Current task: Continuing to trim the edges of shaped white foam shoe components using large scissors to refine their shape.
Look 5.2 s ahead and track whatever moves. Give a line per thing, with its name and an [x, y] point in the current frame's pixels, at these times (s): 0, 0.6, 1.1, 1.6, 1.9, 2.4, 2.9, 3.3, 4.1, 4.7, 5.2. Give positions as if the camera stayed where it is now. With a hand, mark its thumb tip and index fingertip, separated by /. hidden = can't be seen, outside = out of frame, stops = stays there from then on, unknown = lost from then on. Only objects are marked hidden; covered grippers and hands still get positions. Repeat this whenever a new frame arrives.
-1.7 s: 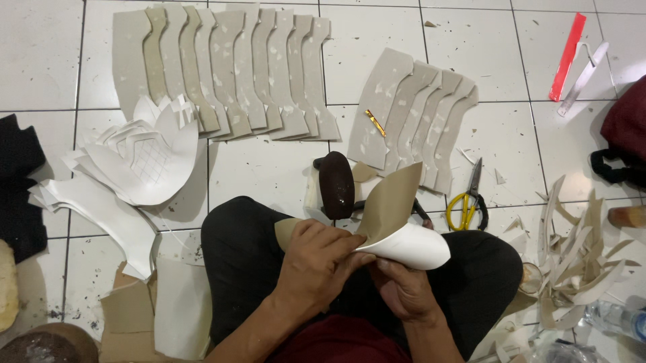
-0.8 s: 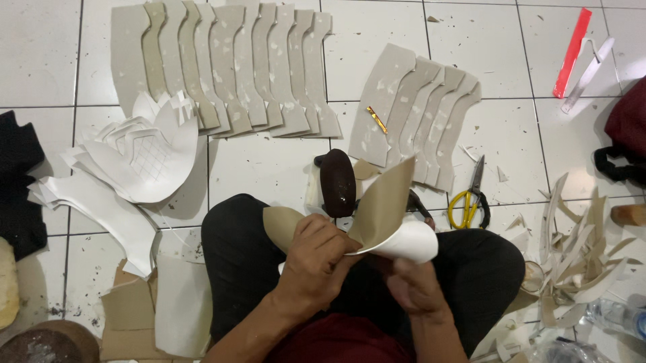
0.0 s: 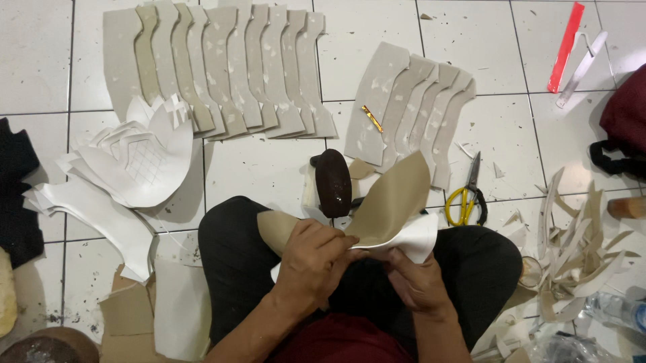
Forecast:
white foam shoe piece with beige lining: [367, 230] [371, 231] [371, 236] [375, 250] [384, 247] [382, 244] [408, 247] [385, 258] [348, 250] [322, 231] [322, 239]
left hand: [365, 249]/[357, 240] [371, 255]/[363, 237] [356, 245]/[368, 236] [372, 252]/[376, 246] [383, 259]/[383, 242] [381, 249]/[374, 260] [413, 262]/[412, 260] [427, 270]/[418, 252] [282, 253]/[277, 226] [308, 253]/[311, 221] [297, 237]/[306, 215]
right hand: [392, 252]/[399, 217] [394, 246]/[390, 229] [395, 247]/[390, 236] [394, 251]/[394, 241] [390, 253]/[386, 243] [390, 255]/[402, 224] [399, 263]/[414, 231] [397, 271]/[431, 226] [420, 245]/[427, 211] [356, 257]/[358, 242] [359, 258]/[353, 248]

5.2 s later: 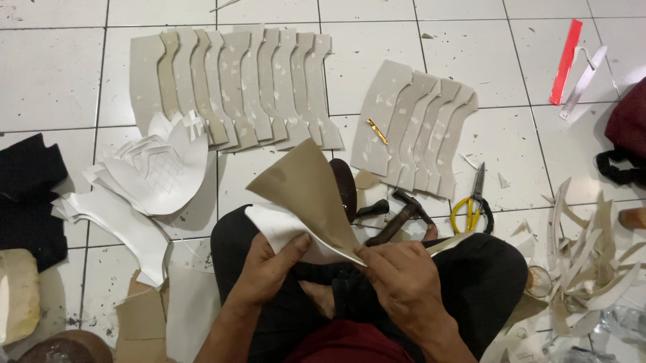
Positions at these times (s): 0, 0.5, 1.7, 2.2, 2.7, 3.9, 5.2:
white foam shoe piece with beige lining: [328, 242] [322, 244] [324, 237] [331, 241] [338, 246] [342, 241] [374, 219]
left hand: [305, 240]/[313, 220] [320, 248]/[323, 229] [323, 242]/[323, 228] [335, 249]/[335, 238] [335, 248]/[333, 242] [338, 244]/[332, 232] [357, 256]/[358, 252]
right hand: [363, 260]/[358, 250] [356, 262]/[355, 254] [352, 263]/[342, 258] [346, 261]/[340, 253] [354, 252]/[358, 265] [353, 249]/[366, 268] [404, 196]/[406, 187]

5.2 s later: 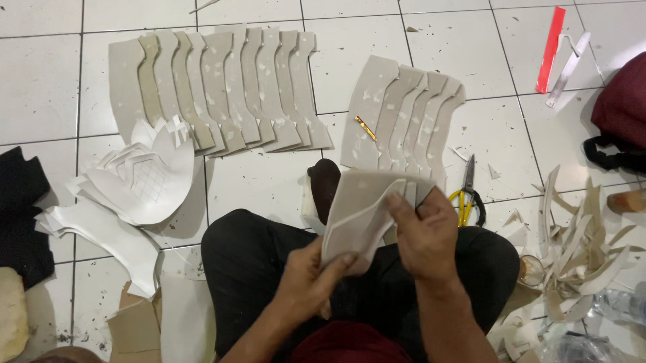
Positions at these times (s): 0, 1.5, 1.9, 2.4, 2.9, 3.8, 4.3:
white foam shoe piece with beige lining: [363, 220] [288, 241] [290, 238] [298, 231] [315, 196] [317, 187] [316, 177]
dark cobbler's hammer: hidden [390, 188] [356, 191] [356, 198] [354, 194] [347, 201] [352, 206]
left hand: [348, 258]/[349, 253] [280, 257]/[288, 234] [278, 255]/[289, 233] [297, 241]/[298, 218] [315, 209]/[311, 197] [311, 186]/[312, 172] [311, 202]/[308, 177]
right hand: [392, 196]/[393, 186] [381, 204]/[398, 177] [358, 207]/[359, 185] [363, 202]/[364, 204] [347, 209]/[351, 193] [349, 218]/[345, 198] [342, 216]/[347, 192]

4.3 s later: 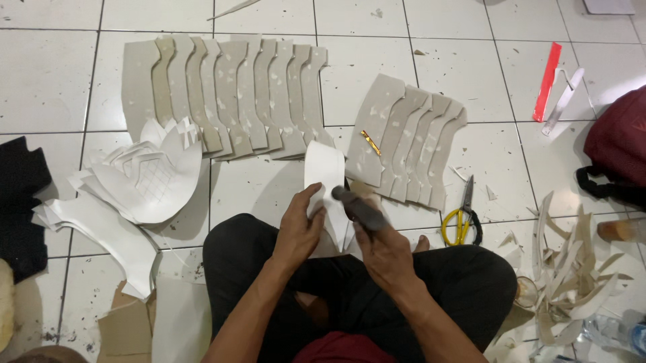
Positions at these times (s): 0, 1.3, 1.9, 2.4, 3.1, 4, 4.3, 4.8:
white foam shoe piece with beige lining: [326, 187] [319, 187] [322, 187] [315, 186] [338, 207] [389, 258] [416, 241] [371, 241]
dark cobbler's hammer: [361, 217] [361, 228] [371, 221] [366, 205] [398, 228] stops
left hand: [319, 210]/[318, 185] [311, 187]/[311, 168] [316, 193]/[315, 175] [320, 204]/[320, 196] [325, 201]/[322, 193] [376, 269]/[359, 267] [377, 271]/[364, 272] [364, 238]/[363, 231]
right hand: [351, 226]/[356, 203] [359, 244]/[359, 215] [362, 235]/[364, 229] [357, 220]/[372, 216] [393, 223]/[406, 234] [426, 208]/[429, 199] [461, 182]/[460, 180] [463, 229]/[467, 228]

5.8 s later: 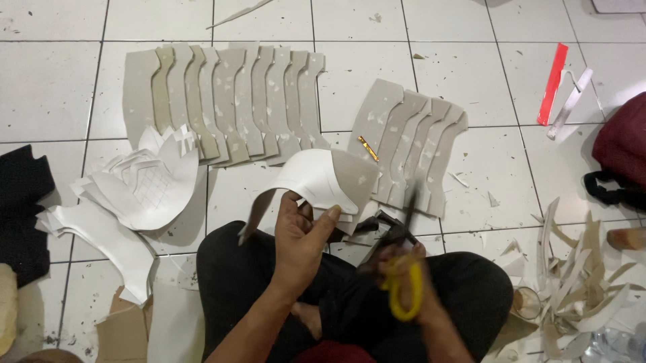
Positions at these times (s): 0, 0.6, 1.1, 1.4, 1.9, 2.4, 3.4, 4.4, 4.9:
white foam shoe piece with beige lining: [311, 182] [300, 187] [313, 187] [314, 189] [307, 193] [323, 201] [290, 227] [312, 262] [332, 266]
large yellow-handled scissors: [404, 252] [360, 266] [361, 274] [359, 269] [368, 271] [365, 269] [354, 295] [363, 286] [369, 281]
left hand: [334, 210]/[318, 186] [332, 219]/[315, 202] [333, 229]/[324, 197] [326, 225]/[318, 194] [339, 227]/[335, 208] [348, 232]/[344, 216] [292, 210]/[286, 184] [322, 228]/[324, 205] [338, 229]/[337, 215]
right hand: [393, 262]/[383, 258] [350, 272]/[346, 283] [354, 286]/[341, 277] [346, 276]/[353, 289] [357, 281]/[349, 257] [347, 277]/[343, 252] [340, 312]/[337, 309] [351, 293]/[352, 304] [349, 286]/[347, 297]

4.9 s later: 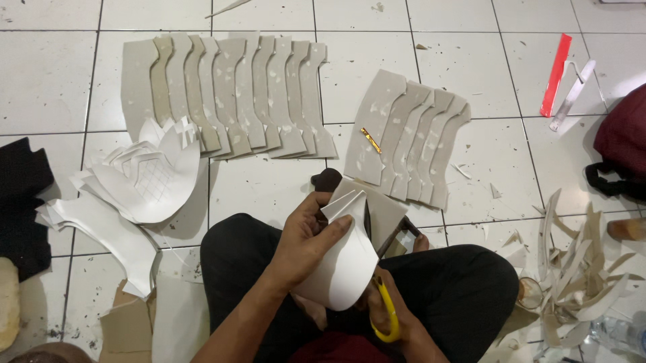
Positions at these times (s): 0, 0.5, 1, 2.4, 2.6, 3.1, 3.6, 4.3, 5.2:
white foam shoe piece with beige lining: [341, 257] [359, 271] [332, 265] [327, 285] [340, 305] [325, 281] [96, 238] [107, 239] [107, 239]
large yellow-handled scissors: [376, 272] [378, 258] [373, 265] [394, 250] [419, 249] [454, 225] [458, 218] [487, 191] [462, 218]
left hand: [348, 219]/[346, 206] [360, 226]/[354, 216] [342, 229]/[346, 205] [355, 256]/[357, 246] [376, 274]/[365, 269] [302, 290]/[306, 287] [104, 256]/[71, 255] [207, 241]/[197, 230] [253, 220]/[242, 222]
right hand: [356, 277]/[353, 288] [350, 271]/[350, 244] [356, 274]/[346, 261] [384, 262]/[377, 270] [394, 253]/[396, 255] [428, 227]/[430, 248] [439, 220]/[432, 232] [477, 200]/[488, 211] [467, 215]/[471, 218]

